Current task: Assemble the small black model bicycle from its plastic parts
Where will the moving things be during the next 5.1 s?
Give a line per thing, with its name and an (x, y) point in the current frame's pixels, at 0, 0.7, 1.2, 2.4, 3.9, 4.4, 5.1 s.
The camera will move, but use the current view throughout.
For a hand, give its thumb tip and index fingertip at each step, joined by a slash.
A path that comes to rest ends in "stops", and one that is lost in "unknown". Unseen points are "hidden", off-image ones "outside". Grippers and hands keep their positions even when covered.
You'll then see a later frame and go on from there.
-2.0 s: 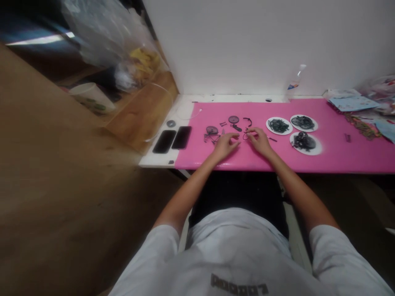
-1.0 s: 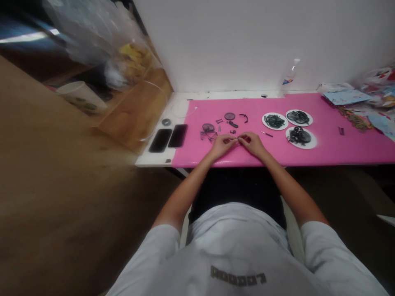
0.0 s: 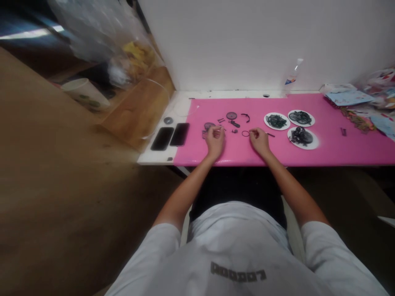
left hand: (223, 127)/(221, 128) (226, 129)/(227, 129) (223, 127)/(226, 127) (230, 134)/(226, 128) (225, 129)/(224, 129) stops
right hand: (251, 133)/(249, 132) (249, 132)/(249, 129) (248, 134)/(248, 131) (248, 135)/(246, 132) (231, 134)/(230, 137) (229, 133)/(229, 135) (233, 132)/(232, 134)

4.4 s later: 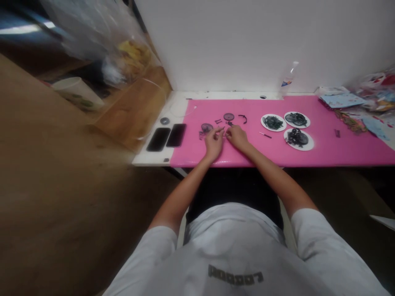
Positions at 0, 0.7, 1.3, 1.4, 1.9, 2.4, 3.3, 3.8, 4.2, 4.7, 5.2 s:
thin black bicycle handlebar piece: (223, 134) (225, 136) (236, 140) stops
left hand: (224, 130)/(223, 128) (224, 130)/(224, 127) (237, 138)/(235, 138) (238, 140)/(237, 140) (239, 141)/(237, 142) (240, 142)/(237, 142) (240, 143)/(237, 142) (240, 144)/(238, 143) (240, 145)/(238, 144) (241, 146)/(239, 145) (240, 143)/(238, 141)
right hand: (227, 134)/(227, 136) (231, 133)/(230, 135) (242, 134)/(241, 135) (241, 134)/(240, 136) (239, 137)/(239, 138) (238, 138)/(239, 139) (238, 138)/(238, 139) (237, 138)/(238, 138) (238, 138)/(238, 140) (238, 139)/(239, 141) (239, 139)/(237, 138)

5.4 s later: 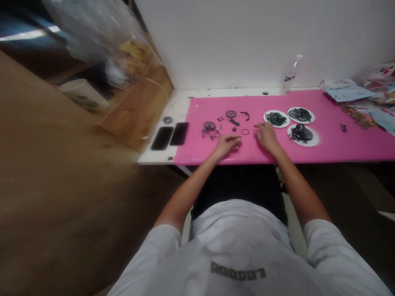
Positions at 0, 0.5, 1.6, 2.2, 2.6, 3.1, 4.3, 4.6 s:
small black-handled screwdriver: (269, 132) (270, 131) (245, 134) stops
right hand: (254, 131)/(253, 128) (269, 129)/(269, 132) (244, 133)/(243, 132) (244, 132)/(244, 132) (244, 132)/(244, 133) (244, 131)/(244, 134) (245, 130)/(244, 135) (245, 130)/(246, 139)

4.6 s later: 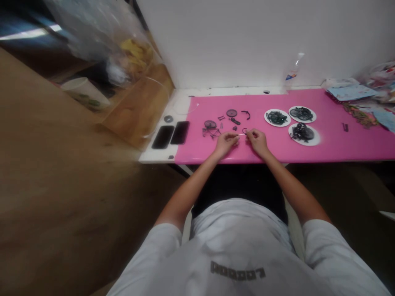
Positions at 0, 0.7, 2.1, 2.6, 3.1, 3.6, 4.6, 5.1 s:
small black-handled screwdriver: (246, 134) (246, 134) (247, 137) (245, 137) (240, 136) (236, 137) (237, 142) (238, 146)
left hand: (242, 137)/(237, 136) (241, 136)/(237, 135) (243, 138)/(238, 137) (238, 133)/(234, 133) (237, 132)/(233, 132) (243, 138)/(241, 136) (245, 142)/(243, 145) (247, 149)/(245, 150)
right hand: (246, 129)/(246, 138) (245, 131)/(246, 137) (245, 132)/(245, 142) (246, 131)/(244, 138) (242, 134)/(241, 132) (242, 133)/(242, 135) (235, 132)/(233, 130) (228, 128)/(226, 127)

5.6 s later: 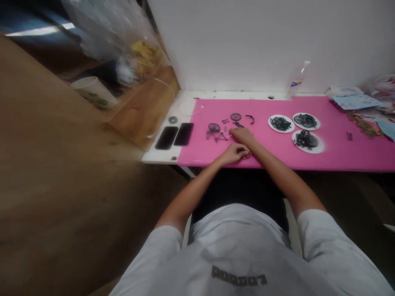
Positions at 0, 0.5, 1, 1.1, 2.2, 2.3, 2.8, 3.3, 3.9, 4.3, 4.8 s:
small black-handled screwdriver: (241, 150) (241, 148) (241, 143) (239, 143) (241, 143) (241, 143) (241, 143) (241, 144) (242, 141) (247, 140) (254, 136)
left hand: (251, 154)/(250, 155) (252, 150)/(250, 151) (249, 140)/(248, 144) (247, 138)/(247, 143) (247, 143)/(249, 144) (247, 143)/(249, 145) (247, 143)/(249, 144) (247, 148)/(249, 143) (245, 139)/(245, 138) (246, 145)/(244, 139) (244, 141)/(242, 139)
right hand: (234, 135)/(231, 134) (236, 135)/(235, 133) (249, 131)/(249, 133) (250, 134)/(250, 136) (246, 138)/(246, 140) (246, 137)/(246, 140) (245, 138)/(246, 140) (246, 137)/(246, 139) (246, 139)/(245, 140) (244, 141)/(243, 142) (250, 135)/(246, 135)

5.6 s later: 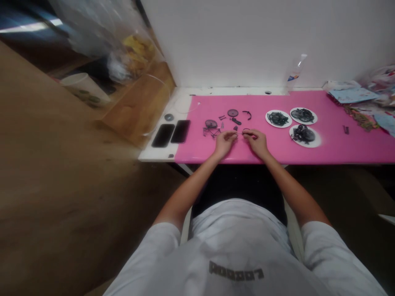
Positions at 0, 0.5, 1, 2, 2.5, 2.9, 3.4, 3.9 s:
right hand: (244, 134)/(242, 133) (244, 134)/(242, 133) (244, 134)/(242, 133) (244, 134)/(242, 133) (244, 134)/(242, 132) (243, 134)/(243, 133) (243, 132)/(244, 134) (247, 130)/(245, 141)

